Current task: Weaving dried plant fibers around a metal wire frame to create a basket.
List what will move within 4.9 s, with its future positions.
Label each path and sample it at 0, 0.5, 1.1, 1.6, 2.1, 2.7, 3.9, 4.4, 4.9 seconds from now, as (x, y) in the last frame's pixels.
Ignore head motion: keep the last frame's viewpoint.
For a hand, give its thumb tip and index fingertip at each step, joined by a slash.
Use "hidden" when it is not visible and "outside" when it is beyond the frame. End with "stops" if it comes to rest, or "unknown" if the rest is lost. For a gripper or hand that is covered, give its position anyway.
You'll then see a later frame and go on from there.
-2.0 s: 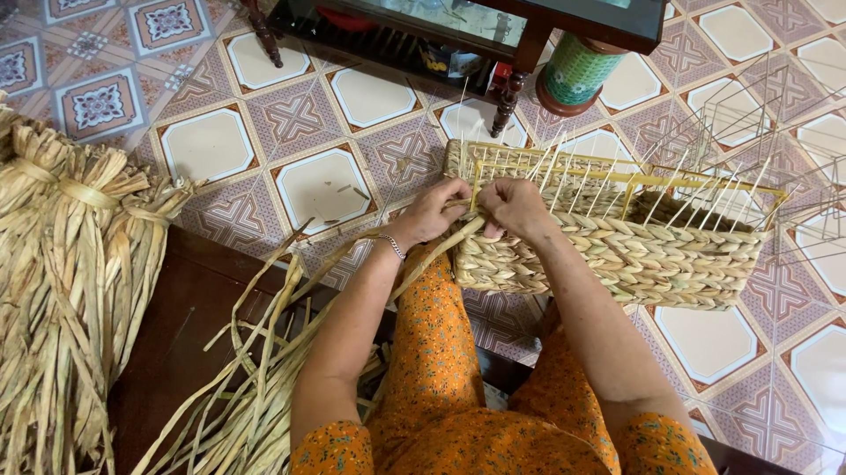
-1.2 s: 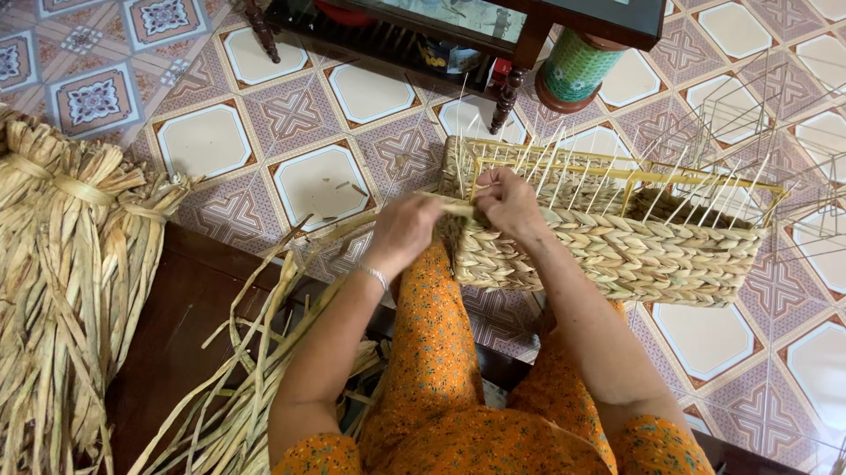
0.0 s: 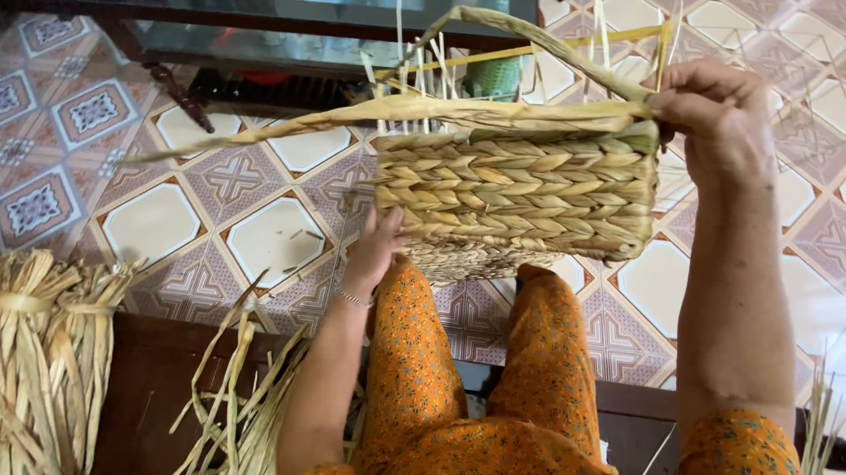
woven basket on a wire frame: (513, 172) (511, 218) (504, 211) stops
long tan fiber strand: (383, 110) (460, 318) (465, 342) (488, 363) (488, 368) (477, 358) (415, 117) (457, 213) (449, 230)
greenish dried fiber strand: (509, 24) (512, 206) (538, 232) (514, 183) (543, 154) (539, 229) hidden hidden (517, 281)
left hand: (401, 209)/(383, 198) (436, 284)/(411, 242) (503, 259)/(502, 254) (591, 281)/(604, 271) (583, 227)/(580, 228) (518, 235)/(515, 233) (557, 212)/(559, 218) (579, 259)/(575, 259) (504, 241)/(505, 242)
right hand: (660, 101)/(654, 98) (625, 227)/(627, 212) (596, 217)/(599, 211) (597, 210)/(595, 210) (602, 214)/(601, 212) (590, 215)/(592, 224) (590, 221)/(589, 221) (576, 211)/(574, 220) (572, 213)/(581, 228)

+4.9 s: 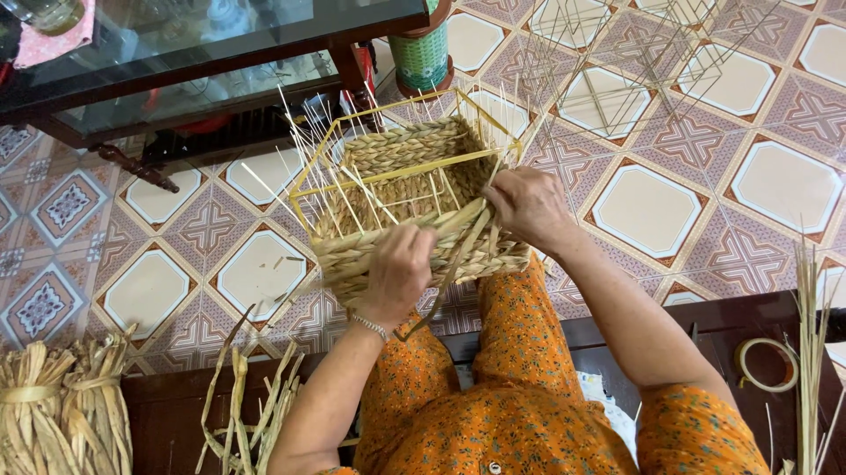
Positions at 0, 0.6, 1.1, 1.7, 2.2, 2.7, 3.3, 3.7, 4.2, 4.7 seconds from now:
long tan fiber strand: (370, 241) (368, 246) (359, 254) (363, 284) (419, 275) (414, 278) (406, 293) (404, 296) (415, 292) (462, 241)
greenish dried fiber strand: (452, 270) (466, 300) (432, 250) (405, 260) (429, 223) (410, 227) (395, 232) (391, 231) (418, 222) hidden
pale dried fiber strand: hidden hidden hidden hidden hidden hidden hidden (256, 390) (297, 304) (350, 244)
left hand: (427, 236)/(430, 236) (488, 255)/(480, 226) (451, 207)/(456, 192) (475, 231)/(478, 223) (408, 233)/(410, 227) (365, 252)/(364, 255) (279, 375)/(267, 381) (261, 402)/(256, 400) (348, 270)/(351, 251) (454, 215)/(446, 205)
right hand: (485, 189)/(500, 201) (469, 190)/(471, 181) (478, 210)/(482, 202) (469, 203)/(476, 203) (463, 211)/(472, 207) (479, 195)/(478, 194) (479, 192)/(480, 191) (479, 194)/(479, 192) (475, 201)/(477, 194) (478, 212)/(486, 210)

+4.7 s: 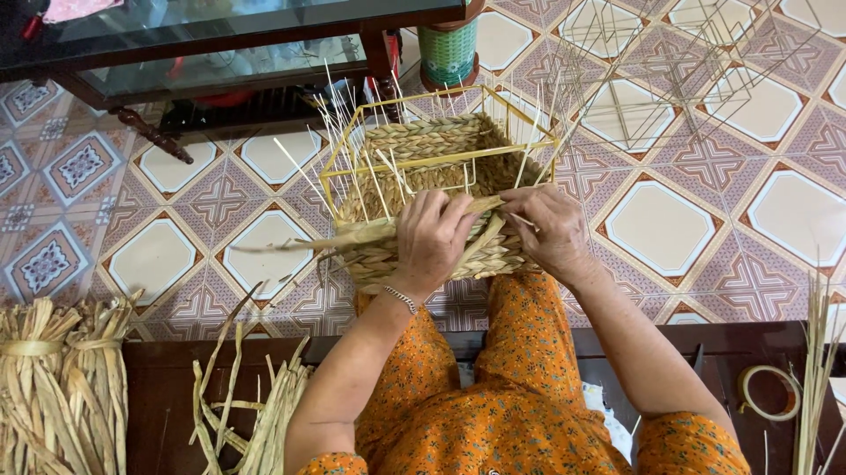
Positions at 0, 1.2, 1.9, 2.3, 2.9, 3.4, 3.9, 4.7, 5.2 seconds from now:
greenish dried fiber strand: hidden hidden hidden (449, 287) (444, 283) (445, 274) (426, 185) (546, 183) (546, 183)
pale dried fiber strand: (370, 232) (345, 262) (338, 208) (348, 224) (391, 241) (373, 248) (360, 253) (346, 230) (347, 251)
left hand: (477, 213)/(470, 202) (421, 213)/(420, 210) (457, 204)/(456, 210) (455, 224)/(461, 215) (409, 247)/(415, 255) (425, 261)/(418, 251) (470, 200)/(481, 195) (336, 227)/(335, 225) (458, 246)/(442, 230)
right hand: (501, 213)/(510, 211) (482, 216)/(473, 199) (485, 199)/(486, 194) (478, 208)/(473, 207) (470, 198)/(479, 205) (470, 196)/(484, 196) (482, 200)/(491, 198) (469, 222)/(456, 208) (473, 236)/(478, 227)

